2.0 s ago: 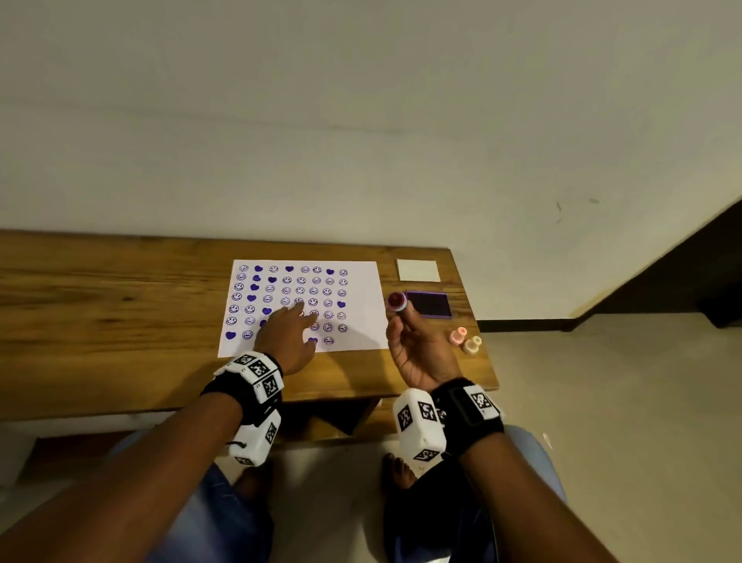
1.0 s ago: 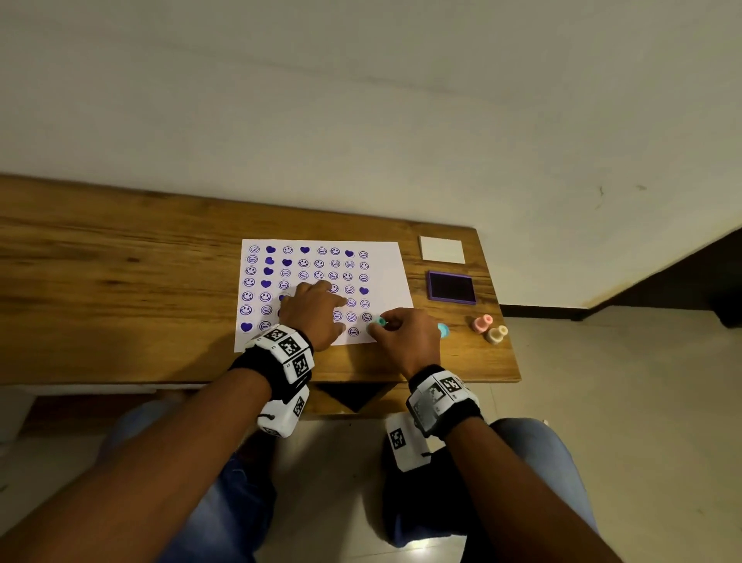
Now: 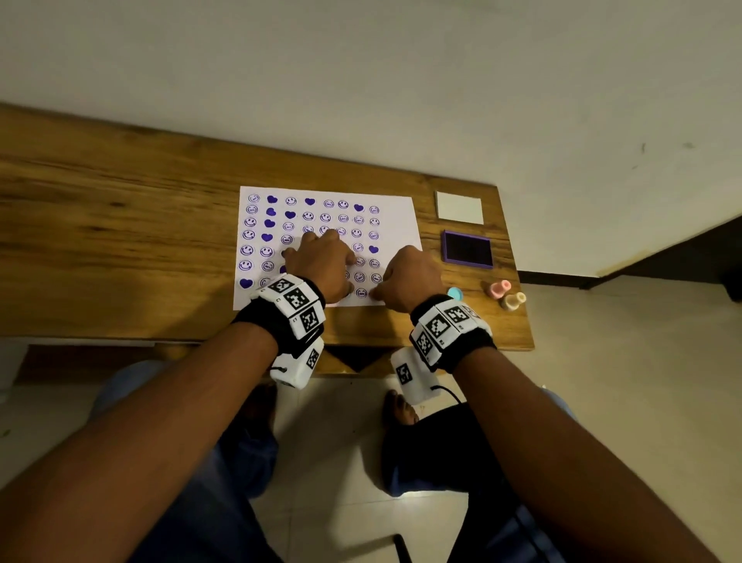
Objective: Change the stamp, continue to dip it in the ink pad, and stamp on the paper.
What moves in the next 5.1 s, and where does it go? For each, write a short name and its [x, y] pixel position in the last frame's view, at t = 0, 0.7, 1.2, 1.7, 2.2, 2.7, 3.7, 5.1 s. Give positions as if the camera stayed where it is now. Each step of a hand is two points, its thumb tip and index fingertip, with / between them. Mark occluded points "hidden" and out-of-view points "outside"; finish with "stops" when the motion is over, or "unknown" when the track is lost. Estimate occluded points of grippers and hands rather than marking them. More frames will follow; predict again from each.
teal stamp: [398, 283] [418, 278] [432, 305] [487, 287] [492, 299] [497, 295] [489, 301] [478, 297]
teal stamp cap: [454, 294] [454, 294] [454, 294] [454, 294] [453, 300] [466, 292] [478, 299] hidden
pink stamp: [500, 289] [500, 289] [500, 289] [500, 289] [500, 289] [500, 289] [500, 289] [503, 258]
left hand: [355, 289]/[354, 262] [349, 287]/[353, 261] [350, 285]/[354, 258] [369, 272]/[369, 252] [460, 310]/[463, 290] [470, 304]/[474, 283] [481, 313]/[487, 290] [440, 304]/[442, 287]
right hand: [369, 288]/[389, 274] [404, 278]/[416, 285] [424, 303]/[432, 305] [483, 283]/[491, 282] [489, 293]/[497, 291] [496, 294]/[500, 291] [487, 299]/[483, 295] [508, 254]/[513, 247]

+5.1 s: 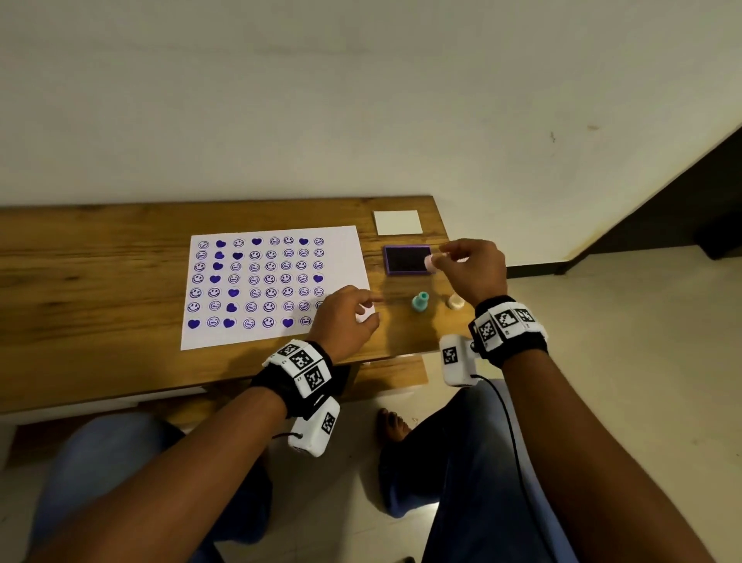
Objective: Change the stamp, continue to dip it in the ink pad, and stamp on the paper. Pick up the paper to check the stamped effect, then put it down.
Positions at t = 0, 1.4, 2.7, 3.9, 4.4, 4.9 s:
white paper sheet with purple stamp prints: [277, 283] [277, 283] [279, 273] [266, 218] [256, 215] [263, 222]
pink stamp: [432, 261] hidden hidden [425, 281] stops
left hand: [380, 314]/[380, 298] [324, 313]/[326, 299] [247, 308]/[245, 290] [178, 340]/[168, 269] unknown
right hand: [434, 257]/[440, 249] [420, 266]/[427, 271] [355, 262]/[354, 264] [365, 244]/[357, 231] [365, 244]/[356, 230] [367, 248]/[359, 239]

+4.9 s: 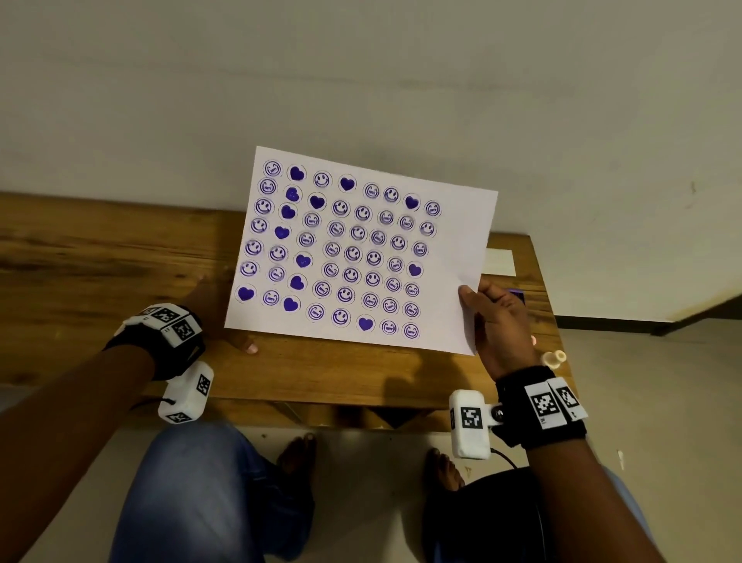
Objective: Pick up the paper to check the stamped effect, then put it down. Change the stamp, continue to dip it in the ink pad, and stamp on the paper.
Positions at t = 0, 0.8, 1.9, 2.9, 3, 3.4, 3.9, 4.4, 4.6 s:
white paper sheet with purple stamp prints: [363, 252] [359, 311] [360, 323] stops
pink stamp: [530, 342] [530, 342] [524, 337] [492, 341] [534, 319] [543, 315] [510, 303] stops
pink stamp cap: hidden hidden hidden [475, 336] [471, 335] [495, 359] stops
left hand: [257, 353]/[257, 278] [255, 353]/[250, 277] [419, 335]/[420, 316] [478, 345]/[472, 324] [476, 343]/[470, 324] [497, 369]/[499, 345] [492, 357]/[491, 358] [494, 361]/[480, 351] [466, 349]/[459, 325]
right hand: [463, 292]/[455, 280] [441, 312]/[447, 306] [522, 324]/[521, 327] [496, 325]/[492, 319] [528, 313]/[526, 308] [529, 308]/[540, 298] [500, 298]/[507, 296] stops

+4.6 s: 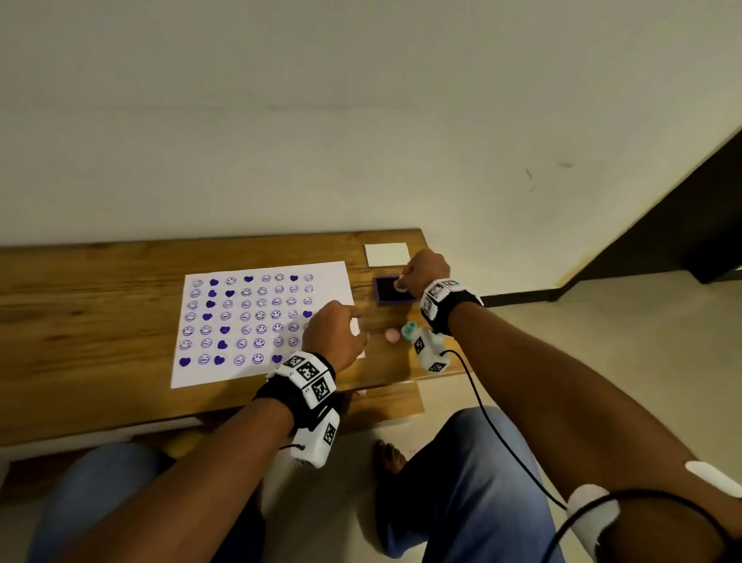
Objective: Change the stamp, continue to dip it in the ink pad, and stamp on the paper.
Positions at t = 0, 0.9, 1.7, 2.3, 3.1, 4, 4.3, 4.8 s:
pink stamp: [400, 284] [346, 287] [325, 279] [322, 278] hidden [360, 275] [381, 283] [412, 323]
left hand: [368, 330]/[361, 311] [294, 352]/[294, 330] [304, 333]/[300, 295] [305, 336]/[300, 299] [305, 334]/[303, 288] [300, 331]/[294, 292] [303, 313]/[301, 285] [390, 345]/[393, 319]
right hand: [392, 284]/[405, 277] [348, 295]/[342, 292] [320, 276]/[330, 279] [319, 276]/[325, 278] [310, 283]/[327, 273] [353, 277]/[364, 277] [377, 281]/[384, 283] [409, 322]/[418, 315]

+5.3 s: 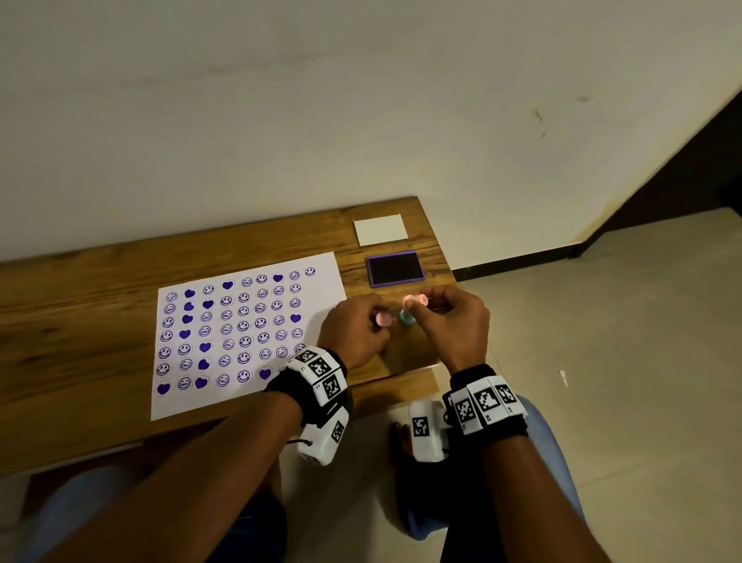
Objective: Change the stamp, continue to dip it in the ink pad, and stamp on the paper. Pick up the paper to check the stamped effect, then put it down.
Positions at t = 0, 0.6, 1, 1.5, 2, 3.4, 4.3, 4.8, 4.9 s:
white paper sheet with purple stamp prints: [252, 329] [252, 329] [252, 329] [252, 329] [252, 329] [243, 323] [212, 272] stops
pink stamp: [415, 302] [396, 306] [397, 308] [385, 319] [385, 318] hidden hidden hidden hidden
left hand: [393, 328]/[391, 310] [388, 325]/[385, 299] [391, 323]/[388, 297] [380, 335]/[388, 315] [390, 323]/[384, 309] [258, 339]/[243, 309] [122, 347]/[116, 337] [107, 350]/[107, 341] [117, 347]/[112, 340]
right hand: [408, 299]/[419, 294] [391, 306]/[400, 297] [392, 306]/[399, 300] [381, 315]/[387, 301] [416, 300]/[418, 294] [315, 287]/[323, 287] [338, 253]/[324, 243] [332, 255]/[322, 243] [331, 256]/[320, 244]

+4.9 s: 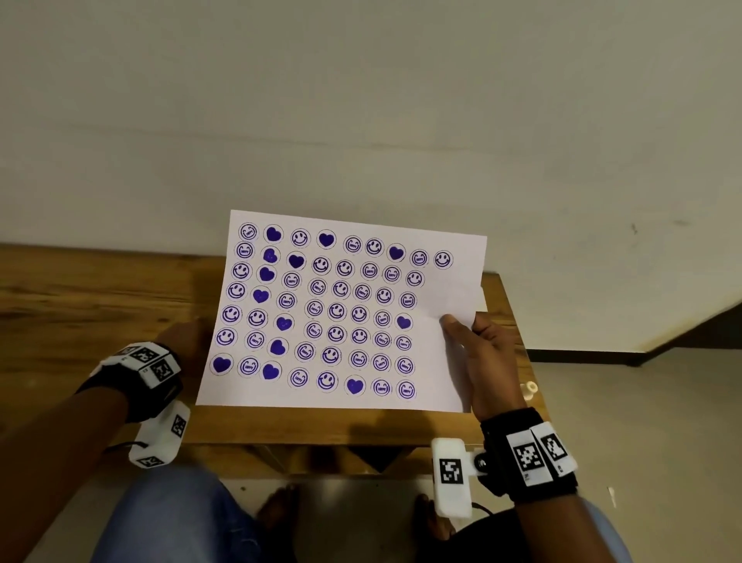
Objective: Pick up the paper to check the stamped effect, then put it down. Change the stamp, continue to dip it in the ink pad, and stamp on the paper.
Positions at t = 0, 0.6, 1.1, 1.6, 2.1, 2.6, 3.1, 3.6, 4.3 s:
white paper sheet with purple stamp prints: [342, 311] [327, 347] stops
cream yellow stamp: [529, 390] [529, 390] [529, 390] [529, 390] hidden hidden hidden hidden [471, 379]
left hand: [210, 349]/[206, 342] [224, 383]/[220, 325] [229, 382]/[221, 323] [224, 382]/[218, 324] [375, 379]/[374, 358] [440, 421]/[443, 394] [441, 420]/[443, 394] [440, 420]/[443, 393] [482, 397]/[480, 372]
right hand: [447, 320]/[439, 308] [398, 339]/[401, 337] [397, 337]/[412, 338] [420, 328]/[431, 335] [491, 369]/[493, 354] [485, 388]/[493, 370] [487, 387]/[487, 374] [520, 390]/[523, 369] [486, 372]/[486, 364]

